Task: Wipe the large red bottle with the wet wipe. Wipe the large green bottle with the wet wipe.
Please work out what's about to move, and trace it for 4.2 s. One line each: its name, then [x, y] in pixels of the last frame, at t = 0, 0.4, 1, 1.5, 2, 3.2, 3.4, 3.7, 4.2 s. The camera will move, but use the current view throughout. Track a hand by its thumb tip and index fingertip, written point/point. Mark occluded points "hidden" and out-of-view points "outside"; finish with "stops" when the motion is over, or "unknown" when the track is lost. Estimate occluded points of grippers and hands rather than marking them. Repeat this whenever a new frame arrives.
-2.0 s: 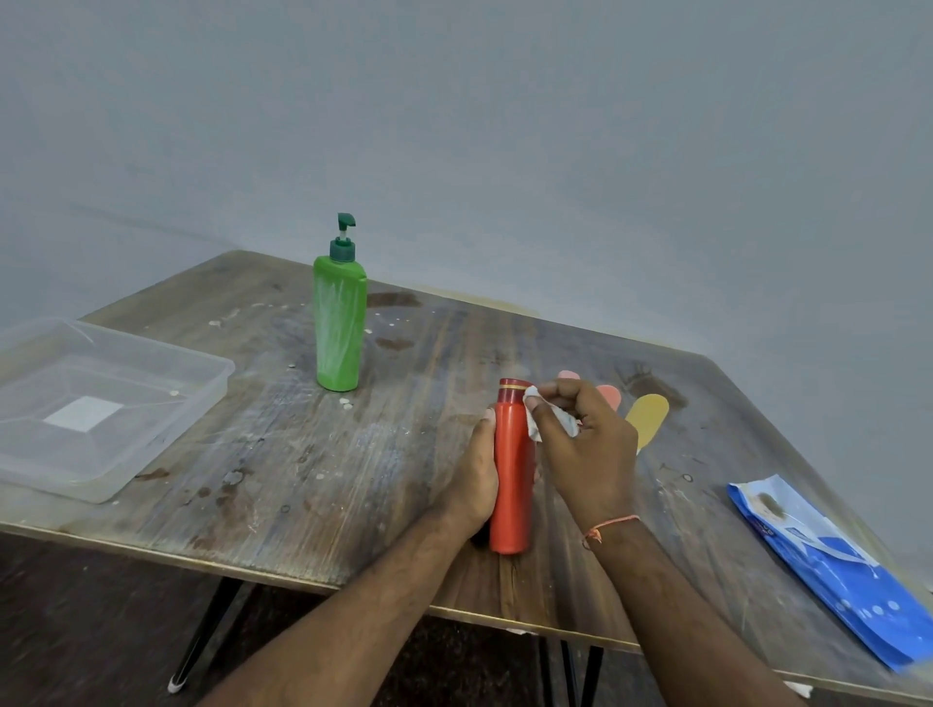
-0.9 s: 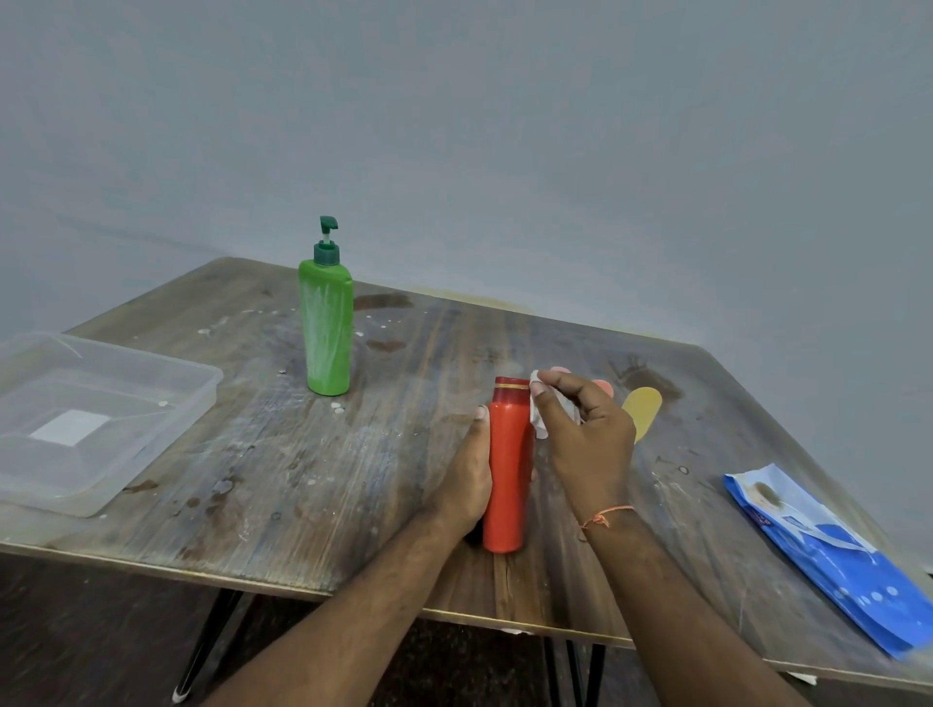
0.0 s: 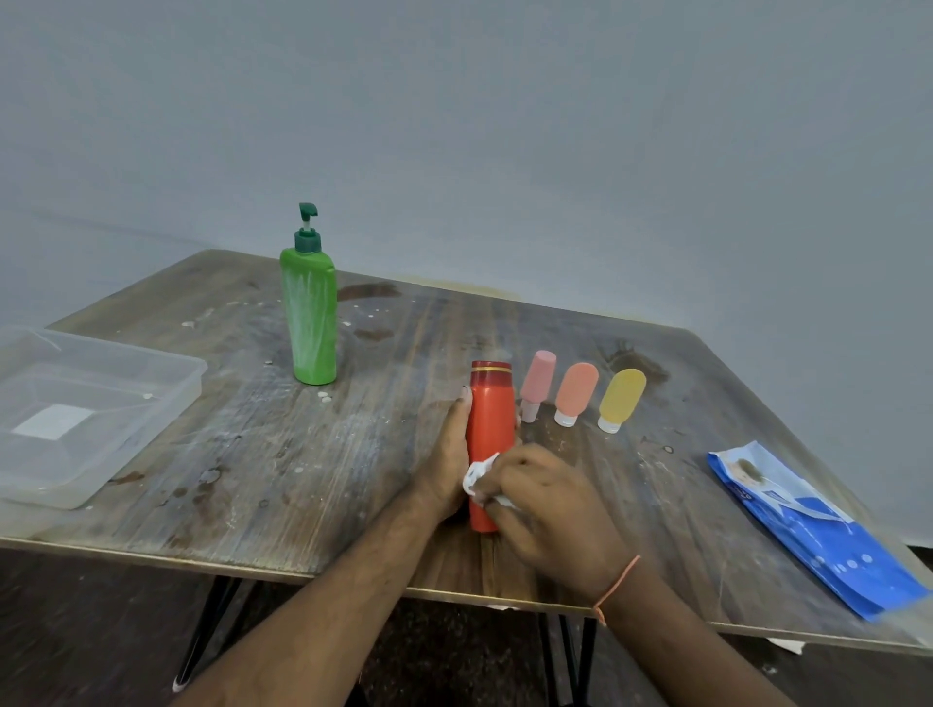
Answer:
large red bottle: [490, 443] [491, 446] [493, 445] [493, 447] [497, 445] [505, 364] stops
white wet wipe: [481, 477] [490, 525] [531, 401] [525, 465] [526, 529] stops
left hand: [469, 381]/[514, 413] [463, 382]/[520, 409] [465, 384]/[515, 401] [469, 384]/[515, 407] [490, 407]/[509, 419] [499, 374]/[495, 333] [498, 377]/[492, 335] [497, 377]/[490, 337] [499, 391]/[476, 337]
right hand: [493, 499]/[485, 493] [508, 533]/[495, 530] [520, 396]/[527, 389] [511, 462]/[520, 458] [509, 527]/[518, 526] stops

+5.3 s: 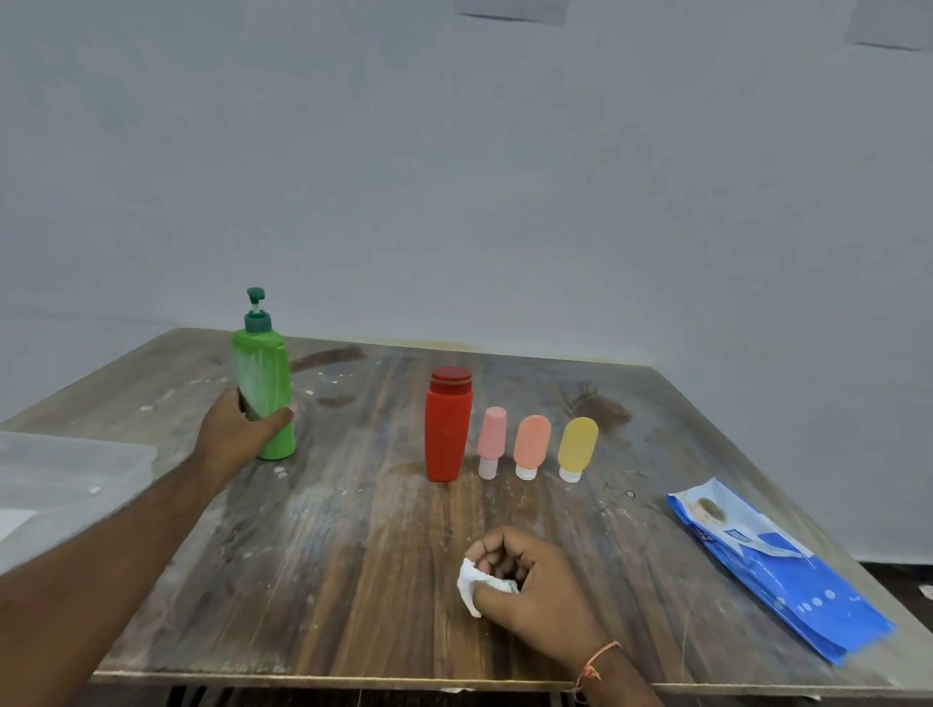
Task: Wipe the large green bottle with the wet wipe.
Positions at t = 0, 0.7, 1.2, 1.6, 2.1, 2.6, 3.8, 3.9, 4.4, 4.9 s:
large green pump bottle: [264, 386] [365, 469] [425, 482] [415, 479] stops
white wet wipe: [481, 585] [484, 576] [487, 573] [472, 568] [476, 582] [472, 569] [448, 556] [440, 554] [430, 568] [433, 552]
left hand: [294, 410]/[265, 399] [415, 480]/[383, 461] [382, 453]/[459, 458] [372, 453]/[447, 465] [377, 454]/[457, 478] [376, 454]/[457, 481] [376, 456]/[449, 485] [376, 455]/[448, 482] [380, 458]/[452, 491] [384, 453]/[450, 489]
right hand: [472, 586]/[467, 567] [477, 568]/[478, 566] [477, 563]/[475, 559] [474, 565]/[461, 546] [469, 576]/[461, 566] [464, 568]/[455, 556] [467, 574]/[445, 561] [459, 577]/[436, 561] [441, 591]/[424, 572] [441, 577]/[425, 561]

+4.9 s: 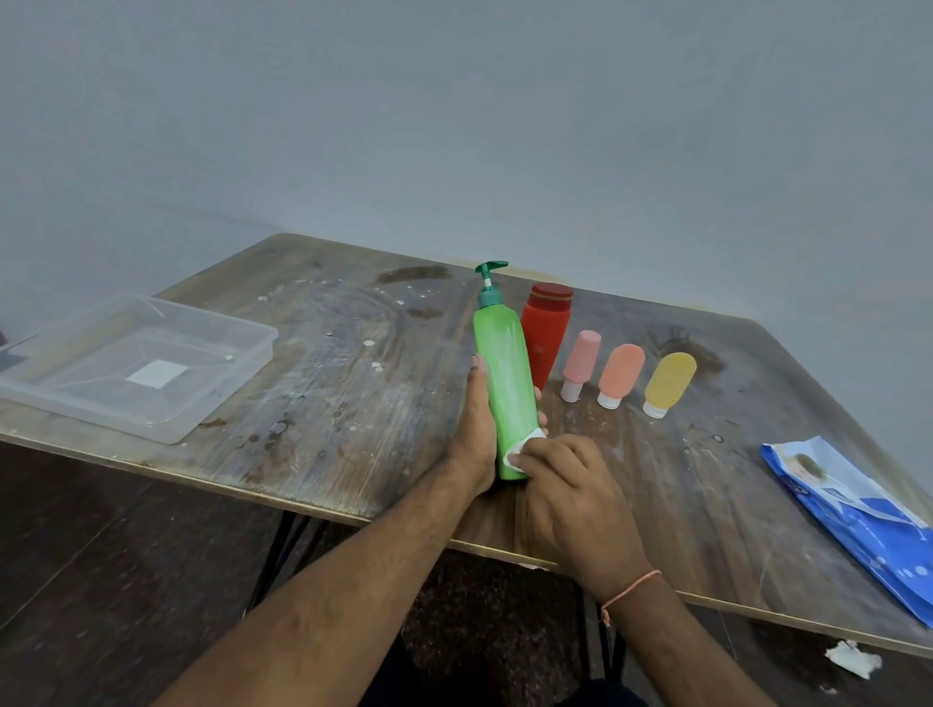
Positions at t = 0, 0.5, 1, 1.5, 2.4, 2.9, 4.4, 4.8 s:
white wet wipe: [522, 449] [517, 440] [528, 447] [552, 444] [560, 449] [548, 436] [505, 436] [508, 448]
right hand: [528, 472]/[514, 456] [535, 460]/[514, 448] [547, 464]/[528, 450] [559, 450]/[545, 434] [558, 451]/[547, 439] [556, 443]/[541, 427] [521, 444]/[506, 438] [524, 450]/[513, 447]

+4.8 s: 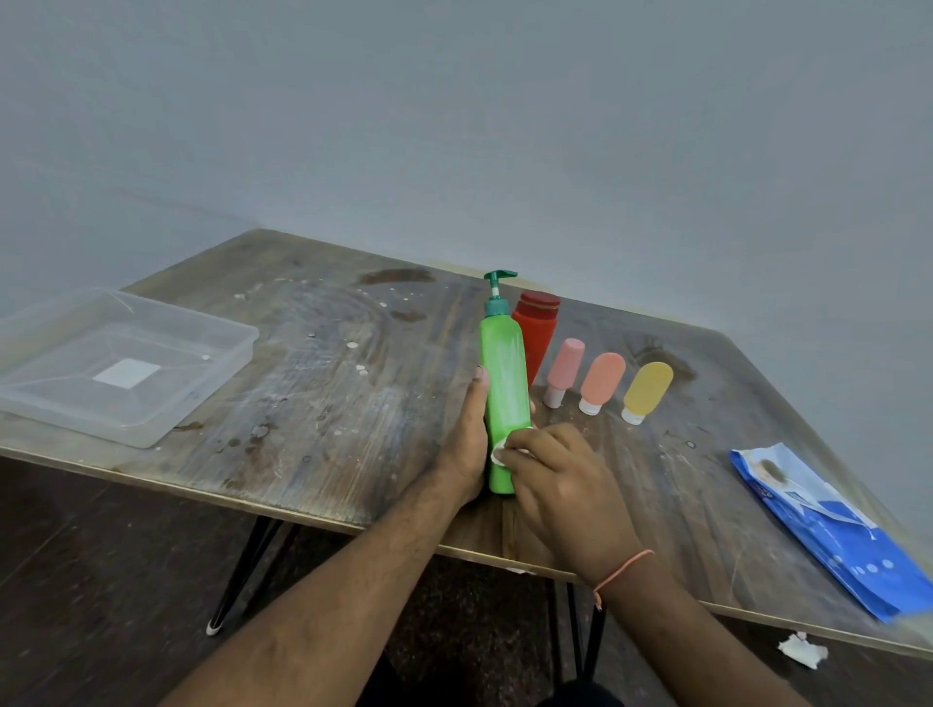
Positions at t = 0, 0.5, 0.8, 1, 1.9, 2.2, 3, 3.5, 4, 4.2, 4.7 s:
white wet wipe: [499, 453] [510, 473] [494, 434] [499, 434] [506, 428] [510, 432] [540, 420] [548, 420] [524, 422] [522, 409] [506, 423]
left hand: [483, 370]/[535, 408] [483, 368]/[537, 409] [489, 377]/[535, 407] [486, 372]/[534, 406] [477, 366]/[534, 394] [476, 368]/[532, 397] [473, 368]/[530, 394] [471, 370]/[522, 392] [478, 368]/[532, 393] stops
right hand: [515, 456]/[503, 453] [521, 479]/[511, 473] [510, 439]/[497, 431] [518, 440]/[504, 434] [525, 435]/[512, 424] [527, 440]/[515, 429] [547, 425]/[537, 413] [551, 424]/[542, 414] [538, 430]/[525, 418] [538, 417]/[524, 406] [521, 429]/[512, 426]

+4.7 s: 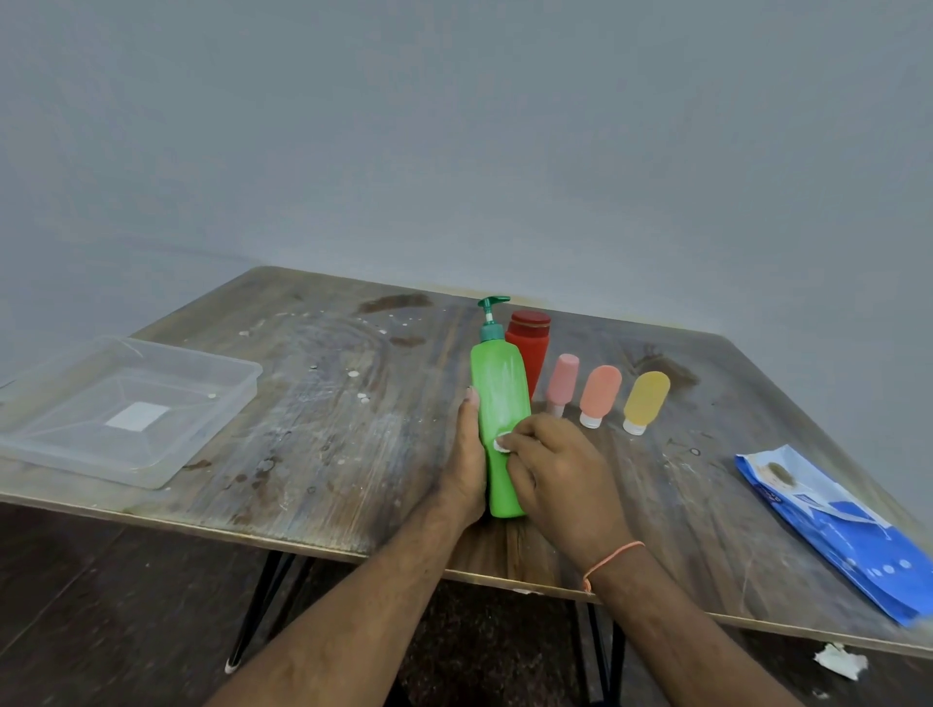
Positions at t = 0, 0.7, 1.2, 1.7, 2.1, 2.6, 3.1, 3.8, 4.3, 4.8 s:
white wet wipe: [501, 443] [495, 433] [489, 437] [492, 427] [506, 422] [542, 429] [552, 437] [541, 491] [556, 445] [557, 417]
right hand: [517, 448]/[508, 445] [505, 436]/[501, 439] [499, 438]/[494, 442] [505, 428]/[499, 429] [522, 424]/[513, 420] [548, 434]/[538, 418] [550, 437]/[540, 422] [545, 489]/[530, 480] [554, 445]/[544, 436] [550, 414]/[558, 413]

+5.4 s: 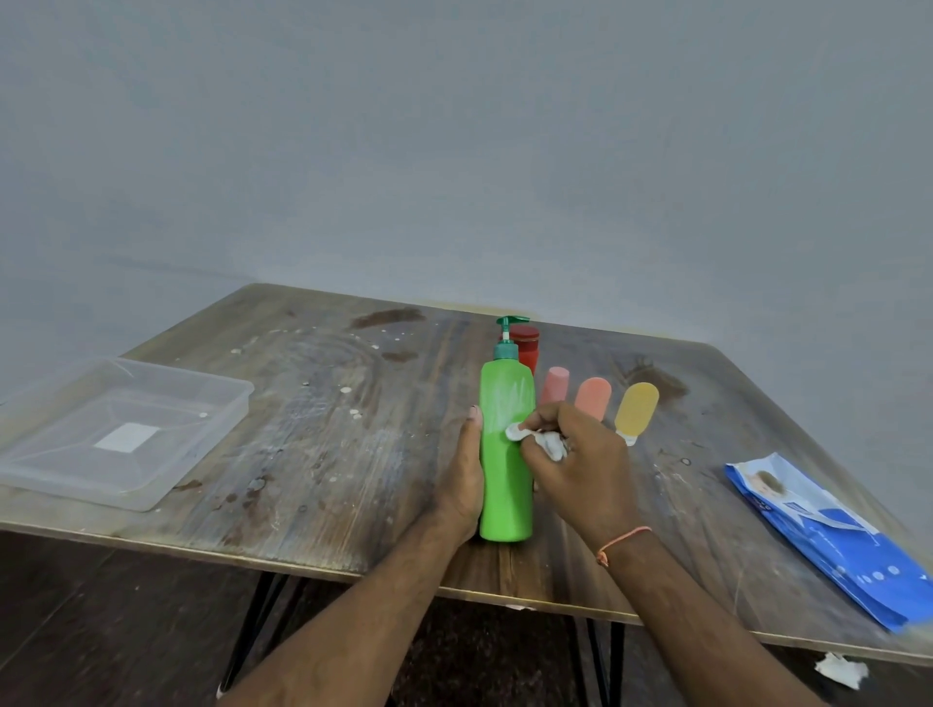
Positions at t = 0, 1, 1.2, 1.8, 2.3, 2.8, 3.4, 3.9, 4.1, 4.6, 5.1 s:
white wet wipe: [536, 439] [510, 440] [511, 423] [510, 422] [508, 407] [506, 423] [496, 397] [521, 430] [537, 418] [535, 429] [551, 421]
left hand: [473, 406]/[523, 419] [464, 403]/[521, 418] [466, 408]/[520, 417] [472, 408]/[520, 419] [469, 410]/[521, 417] [472, 411]/[522, 420] [470, 414]/[526, 423] [466, 405]/[522, 416] [473, 403]/[534, 422] [474, 411]/[531, 425] [476, 409]/[539, 433]
right hand: [529, 437]/[531, 427] [502, 439]/[503, 418] [505, 425]/[507, 400] [502, 422]/[503, 401] [501, 409]/[503, 382] [499, 422]/[497, 400] [493, 401]/[490, 385] [512, 430]/[514, 417] [525, 416]/[533, 403] [524, 425]/[534, 411] [538, 412]/[551, 402]

